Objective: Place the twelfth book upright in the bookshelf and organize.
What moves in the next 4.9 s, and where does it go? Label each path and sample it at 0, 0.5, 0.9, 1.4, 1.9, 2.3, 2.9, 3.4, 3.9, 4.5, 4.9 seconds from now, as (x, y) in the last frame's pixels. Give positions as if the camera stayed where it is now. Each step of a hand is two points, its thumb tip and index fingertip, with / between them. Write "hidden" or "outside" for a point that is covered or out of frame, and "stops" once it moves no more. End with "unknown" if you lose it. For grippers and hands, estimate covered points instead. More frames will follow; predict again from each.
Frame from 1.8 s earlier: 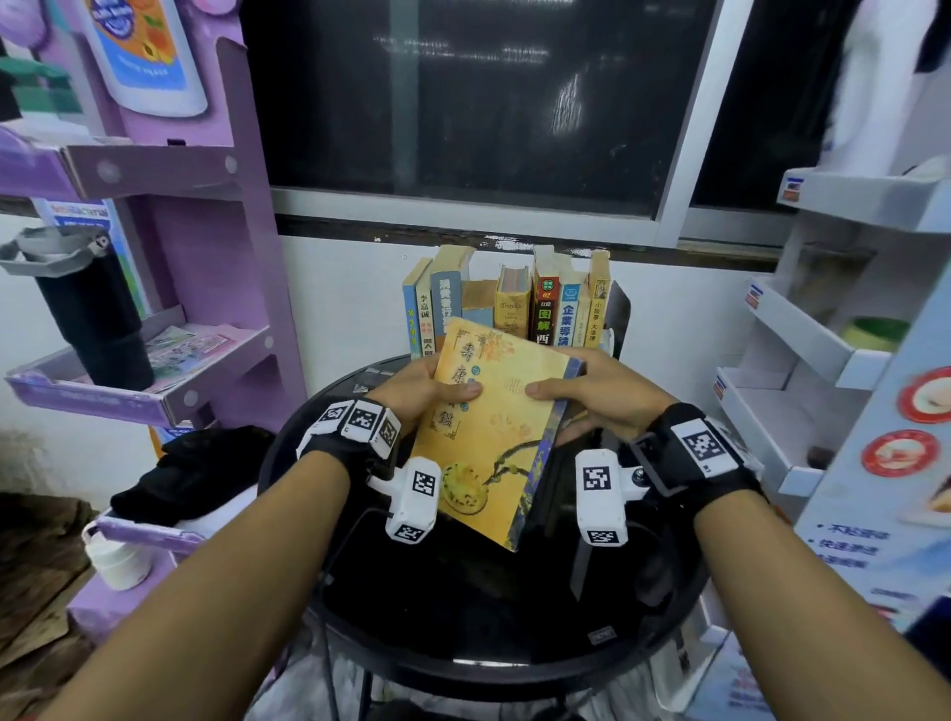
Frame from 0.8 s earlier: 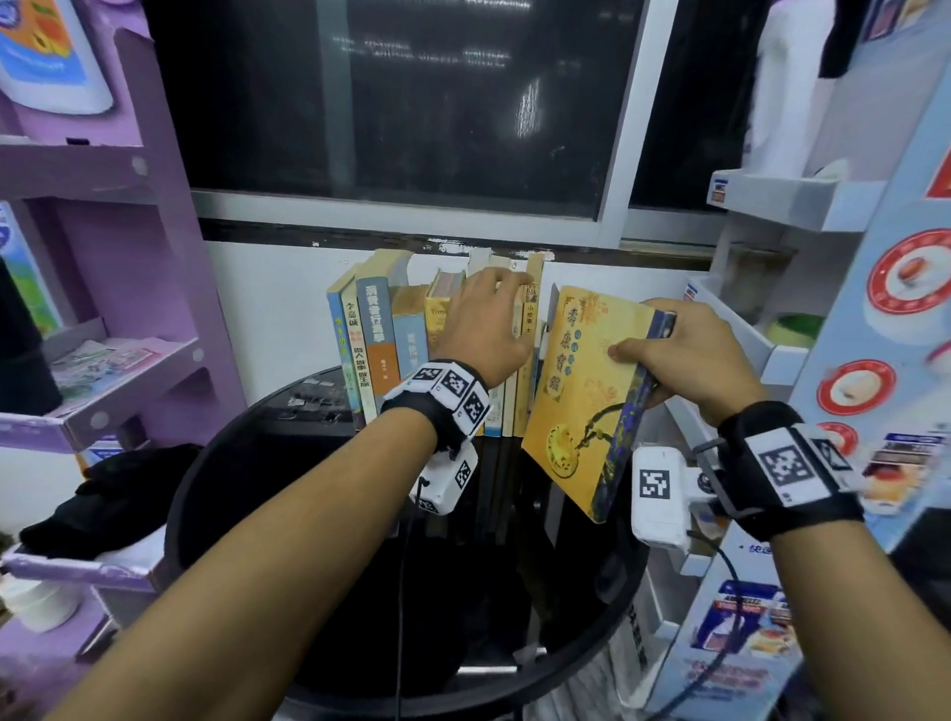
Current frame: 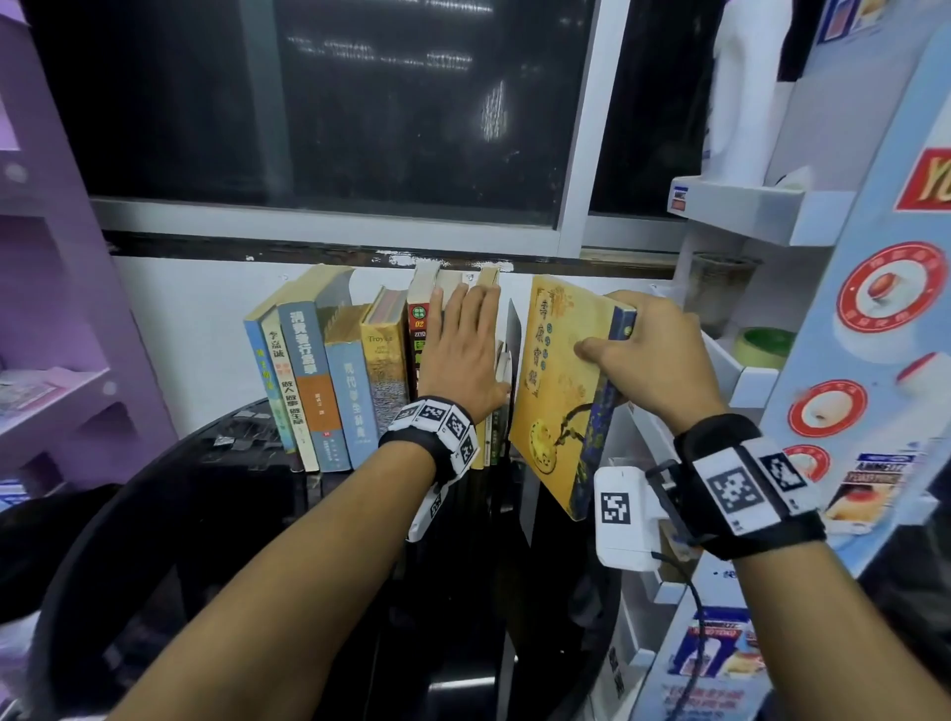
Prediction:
yellow book with dark blue spine: (566, 392) (542, 375) (534, 361) (523, 330) (510, 346) (508, 366) stops
left hand: (516, 375)/(490, 294) (507, 367)/(479, 291) (498, 369)/(473, 292) (499, 377)/(471, 293) (496, 382)/(473, 291) (493, 381)/(473, 292) (487, 376)/(480, 290) (489, 377)/(475, 288) (493, 378)/(485, 288) (335, 304)/(308, 259) (289, 349)/(285, 336)
right hand: (584, 339)/(591, 338) (555, 320)/(559, 324) (544, 309)/(544, 293) (525, 291)/(533, 269) (511, 313)/(521, 278) (510, 336)/(516, 296) (494, 346)/(498, 305) (485, 357)/(493, 301) (497, 379)/(511, 297) (481, 373)/(509, 321) (469, 370)/(507, 329)

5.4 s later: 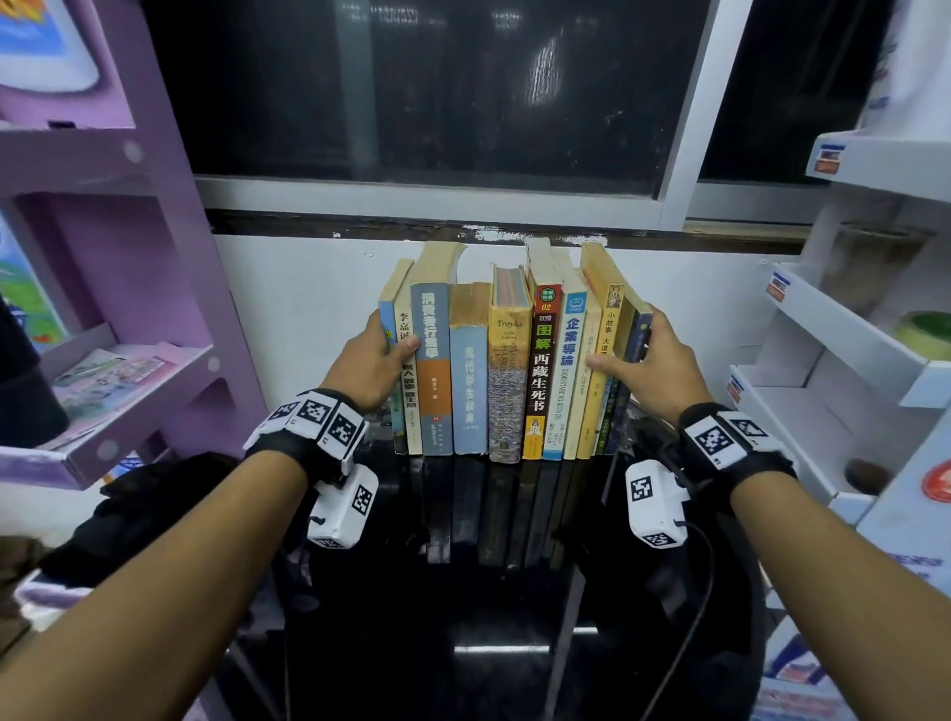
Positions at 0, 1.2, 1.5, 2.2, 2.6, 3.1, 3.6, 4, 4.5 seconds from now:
left hand: (413, 331)/(400, 317) (419, 334)/(401, 327) (418, 335)/(402, 322) (397, 268)/(399, 230) (429, 290)/(436, 255) (437, 296)/(439, 264) (435, 288)/(436, 259) (435, 284)/(437, 258) (448, 287)/(446, 262)
right hand: (592, 355)/(625, 313) (592, 353)/(619, 313) (600, 358)/(622, 321) (465, 415)/(438, 356) (416, 448)/(379, 404) (422, 443)/(385, 395) (427, 437)/(384, 390) (430, 433)/(386, 384) (438, 434)/(398, 385)

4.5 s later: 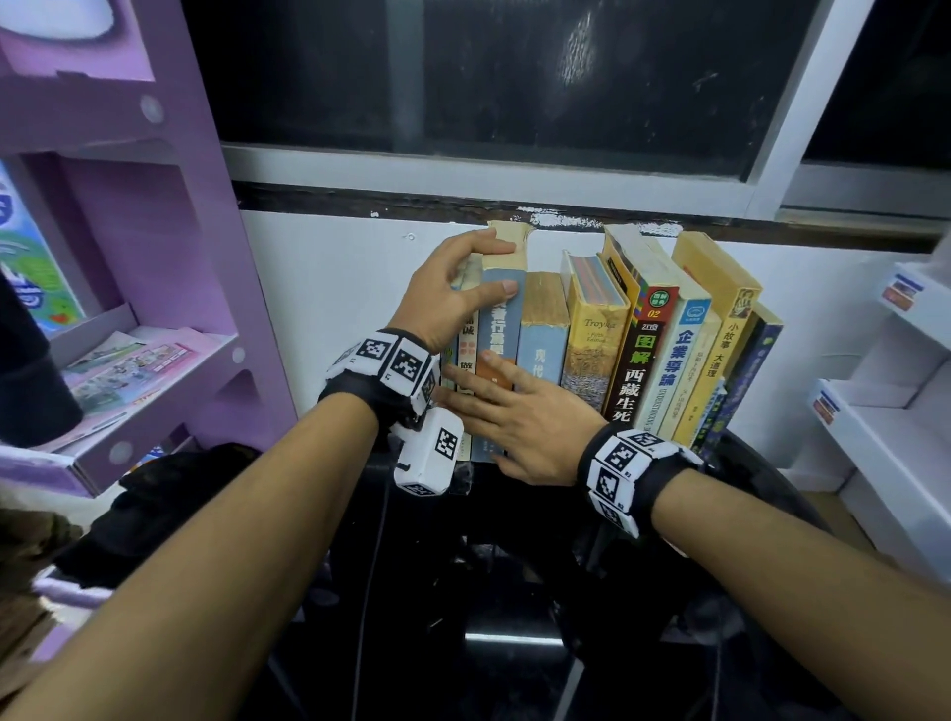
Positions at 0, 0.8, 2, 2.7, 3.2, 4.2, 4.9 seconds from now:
left hand: (522, 284)/(517, 252) (567, 321)/(552, 256) (601, 303)/(590, 255) (660, 323)/(655, 254) (658, 315)/(647, 253) (695, 333)/(711, 255) (656, 342)/(695, 257)
right hand: (492, 453)/(448, 394) (550, 479)/(510, 414) (584, 477)/(545, 414) (586, 457)/(550, 402) (588, 448)/(549, 399) (623, 475)/(586, 419) (620, 464)/(582, 412)

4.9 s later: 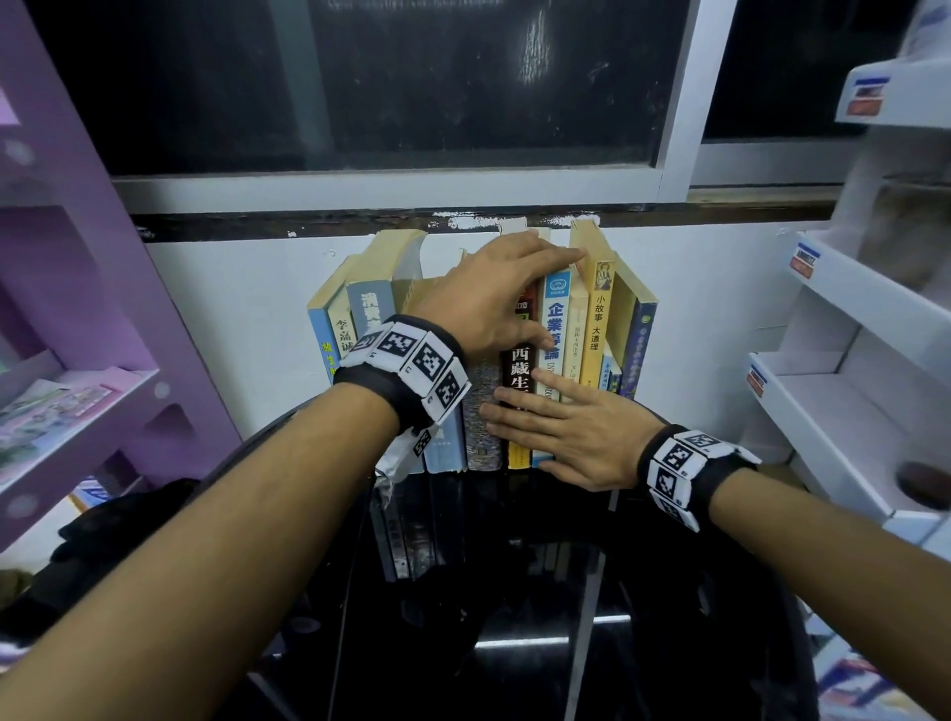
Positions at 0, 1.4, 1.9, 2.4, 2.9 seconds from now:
left hand: (547, 336)/(574, 248) (616, 318)/(624, 237) (616, 315)/(627, 234) (570, 291)/(574, 232) (554, 287)/(559, 249)
right hand: (536, 461)/(492, 413) (567, 464)/(521, 410) (567, 464)/(521, 408) (521, 480)/(473, 419) (513, 476)/(472, 410)

